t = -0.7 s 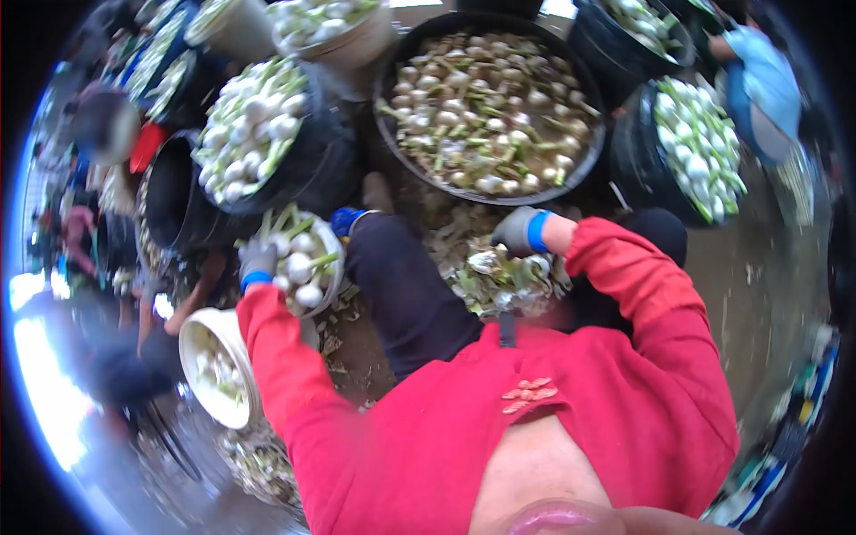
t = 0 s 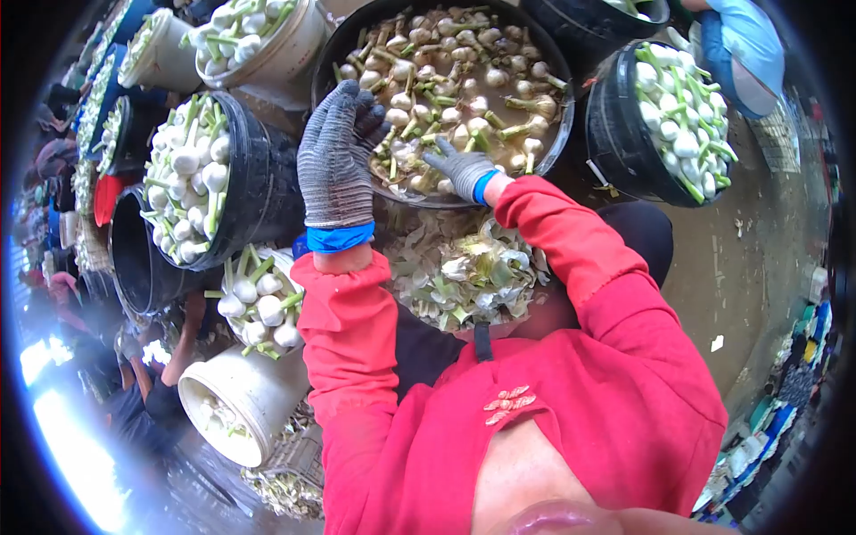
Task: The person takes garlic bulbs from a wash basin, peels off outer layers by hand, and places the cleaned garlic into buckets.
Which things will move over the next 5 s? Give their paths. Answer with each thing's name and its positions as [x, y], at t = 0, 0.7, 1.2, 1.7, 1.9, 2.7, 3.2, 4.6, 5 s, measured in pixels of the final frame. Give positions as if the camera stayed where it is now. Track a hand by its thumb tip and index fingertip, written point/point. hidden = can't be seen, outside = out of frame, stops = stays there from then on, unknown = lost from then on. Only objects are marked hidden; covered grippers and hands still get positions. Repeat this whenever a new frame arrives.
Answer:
garlic bulb with green stalk: hidden [445, 144] [354, 117] [406, 110] [421, 115] [429, 115] [436, 124] [432, 90] [433, 124]
strip of green garlic peel: hidden hidden hidden hidden hidden hidden hidden [467, 67] [454, 89]
left hand: [334, 104]/[349, 86] [322, 123]/[331, 99] [373, 123]/[361, 95] [437, 127]/[394, 86] [442, 127]/[407, 89] [469, 134]/[423, 93] [467, 147]/[424, 98] [450, 117]/[405, 84] [464, 139]/[438, 92]
right hand: [455, 179]/[430, 154] [470, 120]/[469, 110] [491, 146]/[478, 125] [440, 105]/[431, 83] [439, 104]/[428, 81] [453, 97]/[443, 70] [450, 100]/[440, 76] [470, 90]/[457, 86] [469, 117]/[456, 103]

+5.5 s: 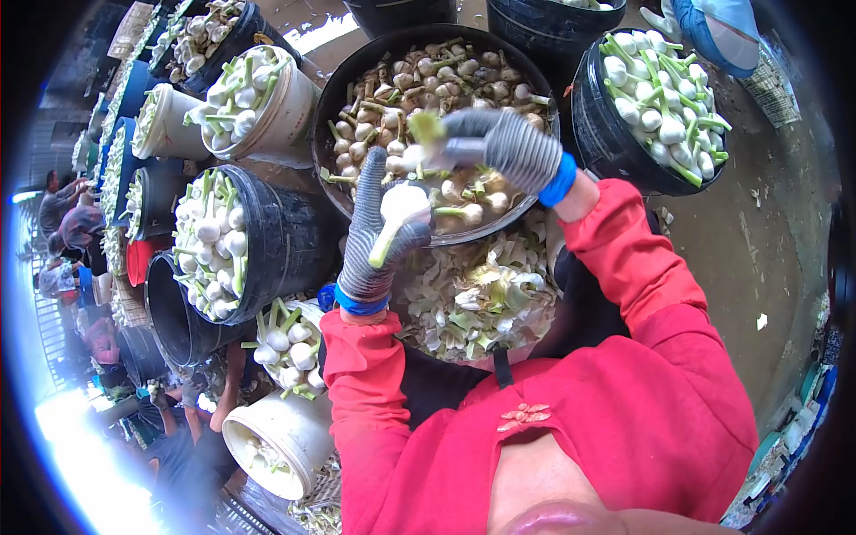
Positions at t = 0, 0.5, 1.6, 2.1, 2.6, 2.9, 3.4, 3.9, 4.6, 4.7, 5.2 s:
garlic bulb with green stalk: [404, 209] [413, 208] [346, 180] [294, 320] [298, 428] [298, 422] [251, 437] hidden hidden hidden hidden
strip of green garlic peel: [425, 131] [397, 178] [450, 111] hidden hidden hidden hidden hidden hidden hidden hidden
left hand: [428, 230]/[382, 156] [453, 224]/[387, 151] [323, 193]/[336, 170] [282, 337]/[275, 318] [296, 441]/[293, 430] [296, 438]/[292, 427] [241, 447]/[238, 436] [205, 281]/[192, 263] [426, 177]/[440, 157] [415, 178]/[428, 156] [415, 185]/[420, 178]
right hand: [449, 145]/[434, 131] [426, 197]/[400, 171] [458, 129]/[441, 106] [391, 215]/[388, 203] [417, 214]/[405, 202] [439, 244]/[427, 228] [443, 275]/[430, 255] [463, 267]/[445, 256] [424, 169]/[407, 161] [421, 181]/[398, 165] [431, 194]/[417, 181]

